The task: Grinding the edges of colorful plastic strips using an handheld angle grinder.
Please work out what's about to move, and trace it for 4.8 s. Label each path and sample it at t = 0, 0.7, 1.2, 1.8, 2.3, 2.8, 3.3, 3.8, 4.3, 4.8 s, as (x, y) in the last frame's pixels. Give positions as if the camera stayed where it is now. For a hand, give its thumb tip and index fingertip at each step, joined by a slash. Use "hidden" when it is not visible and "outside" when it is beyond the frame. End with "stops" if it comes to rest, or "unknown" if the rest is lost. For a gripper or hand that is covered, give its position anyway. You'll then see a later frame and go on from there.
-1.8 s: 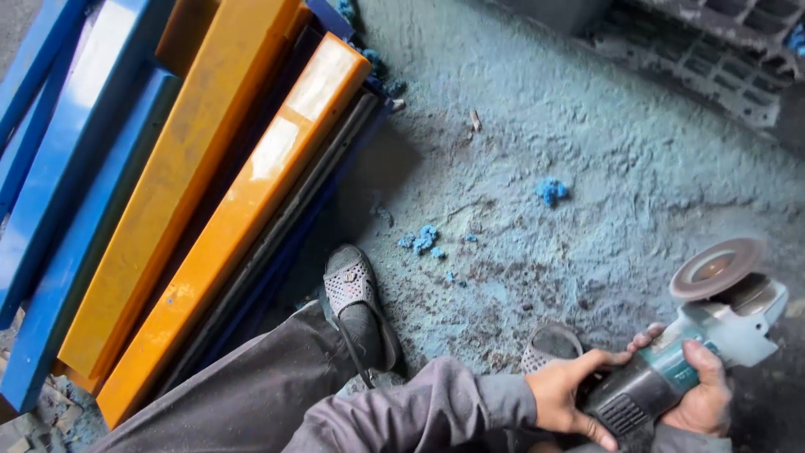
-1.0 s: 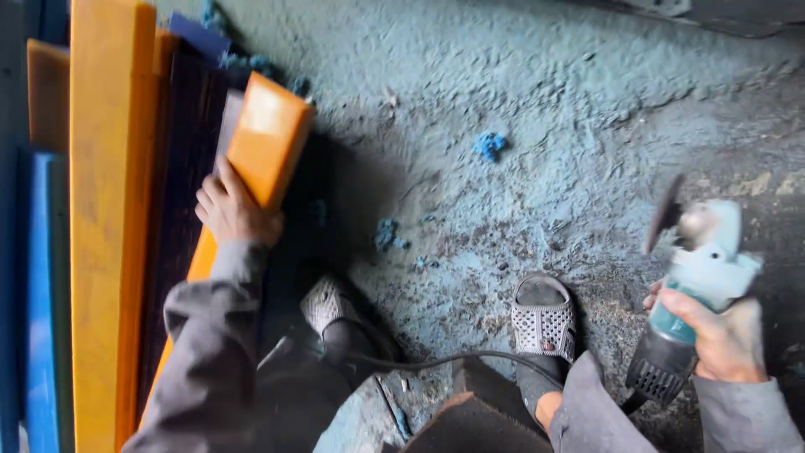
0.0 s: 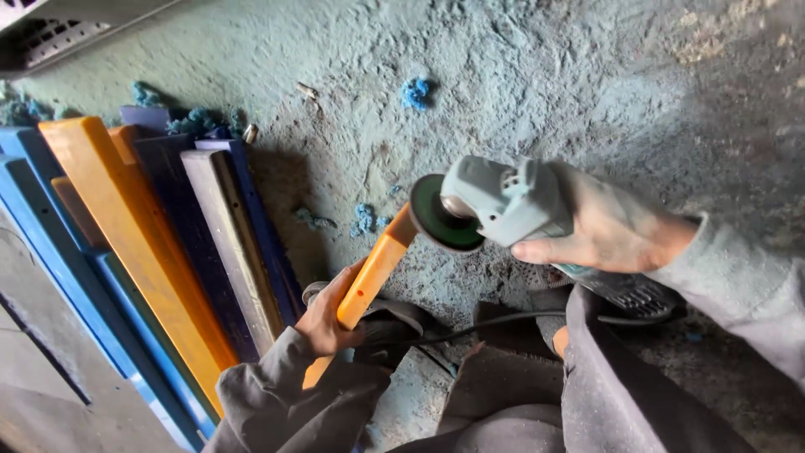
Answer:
teal angle grinder: (535, 224) (515, 217) (524, 228) (520, 238) (527, 231) (532, 236) (535, 224) (543, 217) (532, 220) (547, 207)
long orange plastic strip: (352, 302) (362, 314) (359, 314) (363, 314) (361, 316) (357, 314) (357, 312) (354, 312) (355, 307) (353, 290)
left hand: (358, 330)/(366, 258) (368, 337)/(379, 261) (369, 338)/(381, 270) (375, 335)/(386, 278) (374, 334)/(387, 280) (369, 331)/(382, 281) (370, 334)/(383, 288) (364, 338)/(378, 288) (362, 333)/(375, 287) (346, 318)/(351, 278)
right hand: (526, 256)/(522, 196) (506, 249)/(493, 189) (511, 257)/(502, 196) (516, 276)/(500, 210) (523, 272)/(502, 220) (514, 274)/(496, 219) (524, 264)/(509, 194) (526, 245)/(509, 189) (519, 254)/(512, 195) (525, 243)/(525, 174)

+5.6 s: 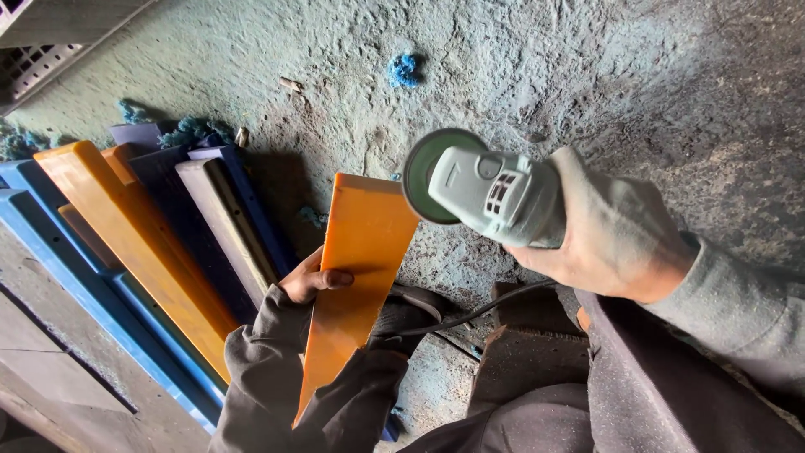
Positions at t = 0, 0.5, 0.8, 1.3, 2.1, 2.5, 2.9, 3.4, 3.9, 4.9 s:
teal angle grinder: (528, 208) (541, 206) (541, 197) (491, 182) (561, 170) (665, 120) (698, 97) (654, 113) (518, 139) (579, 42)
long orange plastic strip: (352, 283) (352, 278) (350, 276) (358, 283) (359, 287) (371, 220) (366, 227) (352, 267) (337, 232) (339, 231)
left hand: (321, 255)/(341, 231) (335, 275)/(346, 245) (339, 278)/(353, 243) (352, 285)/(362, 247) (362, 297)/(372, 259) (387, 234)/(365, 215) (435, 158)/(424, 118) (347, 291)/(335, 280) (338, 245)/(323, 236) (332, 242)/(326, 236)
right hand: (516, 241)/(550, 183) (527, 243)/(564, 189) (519, 243)/(555, 185) (482, 230)/(481, 160) (551, 220)/(541, 151) (636, 150)/(626, 106) (673, 113)/(662, 70) (627, 149)/(635, 94) (512, 192)/(561, 112) (554, 107)/(622, 12)

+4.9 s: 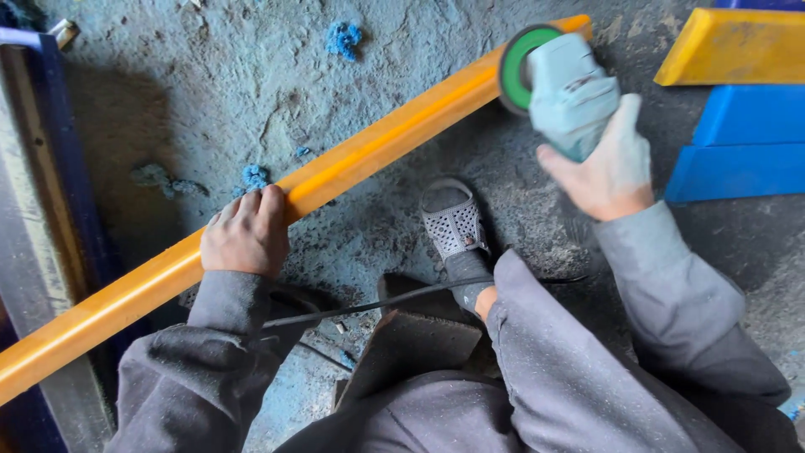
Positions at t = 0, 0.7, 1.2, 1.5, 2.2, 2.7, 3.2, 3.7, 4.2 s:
teal angle grinder: (575, 113) (500, 142) (463, 169) (557, 112) (636, 65) (451, 163) (509, 128) (428, 172) (655, 29)
long orange plastic strip: (289, 199) (285, 199) (280, 201) (291, 193) (292, 194) (280, 200) (270, 203) (281, 197) (289, 182)
right hand: (540, 153)/(607, 106) (486, 178)/(548, 125) (456, 212)/(494, 155) (530, 158)/(597, 98) (595, 98)/(677, 54) (446, 201)/(486, 142) (486, 180)/(534, 128) (433, 216)/(459, 153) (612, 80)/(702, 25)

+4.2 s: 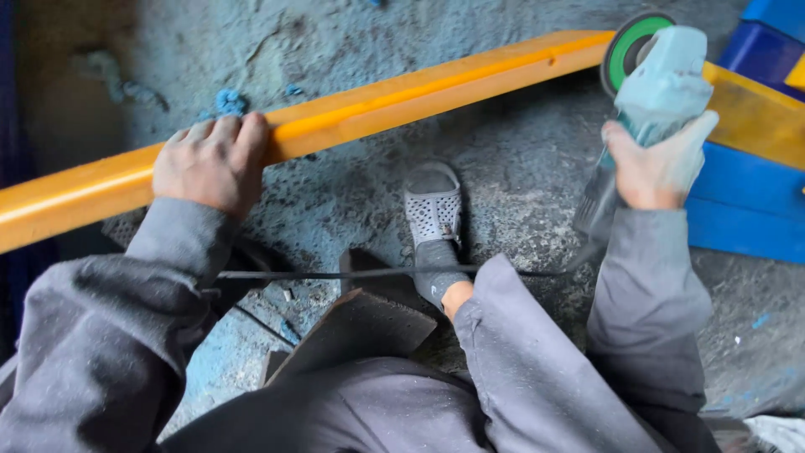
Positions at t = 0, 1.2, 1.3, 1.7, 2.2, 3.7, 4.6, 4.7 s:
teal angle grinder: (654, 107) (652, 112) (628, 99) (422, 132) (351, 147) (416, 131) (461, 88) (394, 109)
long orange plastic strip: (289, 132) (390, 92) (370, 88) (312, 99) (272, 117) (303, 100) (335, 51) (314, 66)
left hand: (258, 144)/(256, 132) (240, 139)/(224, 123) (206, 152)/(182, 137) (184, 154)/(169, 142) (179, 154)/(169, 131) (180, 155)/(166, 138) (152, 160)/(123, 127) (119, 178)/(91, 125)
right hand: (609, 138)/(689, 117) (605, 143)/(680, 126) (579, 135)/(661, 112) (417, 181)/(466, 123) (357, 199)/(385, 136) (407, 179)/(448, 121) (443, 140)/(507, 82) (398, 158)/(448, 91)

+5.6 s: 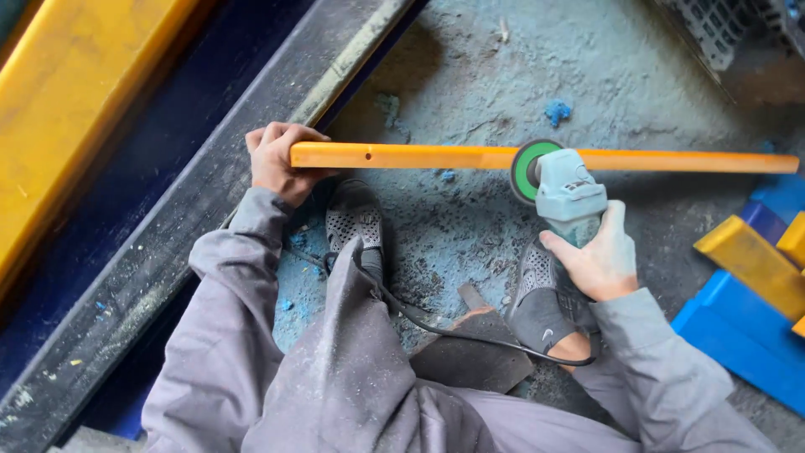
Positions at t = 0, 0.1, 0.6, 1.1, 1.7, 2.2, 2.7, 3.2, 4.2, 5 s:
teal angle grinder: (571, 205) (550, 202) (422, 188) (346, 185) (532, 187) (343, 185) (565, 192) (338, 181) outside outside
long orange plastic strip: (509, 159) (500, 157) (492, 151) (495, 154) (478, 146) (494, 148) (483, 152) (489, 155) (628, 202) (572, 196)
left hand: (336, 173)/(323, 142) (332, 170)/(318, 141) (323, 173)/(306, 142) (303, 170)/(298, 139) (307, 172)/(291, 137) (302, 164)/(294, 135) (313, 173)/(299, 140) (304, 171)/(297, 139) (476, 120)/(490, 47) (600, 209)/(611, 186)
right hand: (545, 237)/(597, 212) (526, 232)/(578, 205) (414, 226)/(447, 178) (352, 226)/(375, 167) (511, 219)/(561, 190) (351, 229)/(376, 172) (535, 221)/(585, 196) (348, 227)/(375, 168) outside outside

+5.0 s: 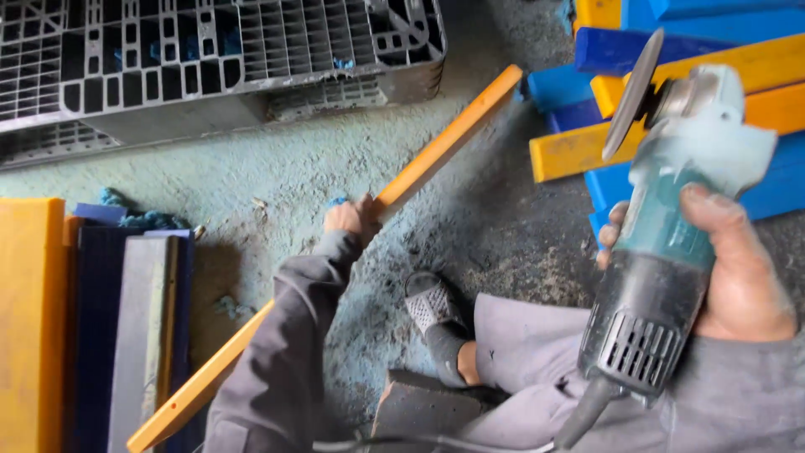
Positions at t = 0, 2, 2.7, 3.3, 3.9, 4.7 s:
teal angle grinder: (673, 214) (603, 228) (487, 235) (467, 248) (465, 246) (465, 241)
long orange plastic strip: (337, 245) (190, 332) (328, 262) (332, 260) stops
left hand: (381, 220)/(367, 204) (329, 273)/(307, 252) (343, 286)/(329, 269) (348, 285)/(332, 268) (344, 286)/(329, 270) (348, 289)/(327, 275)
right hand: (700, 192)/(647, 187) (626, 189)/(610, 194) (488, 246)/(478, 230) (471, 255)/(459, 250) (471, 253)/(457, 239) (477, 245)/(456, 248)

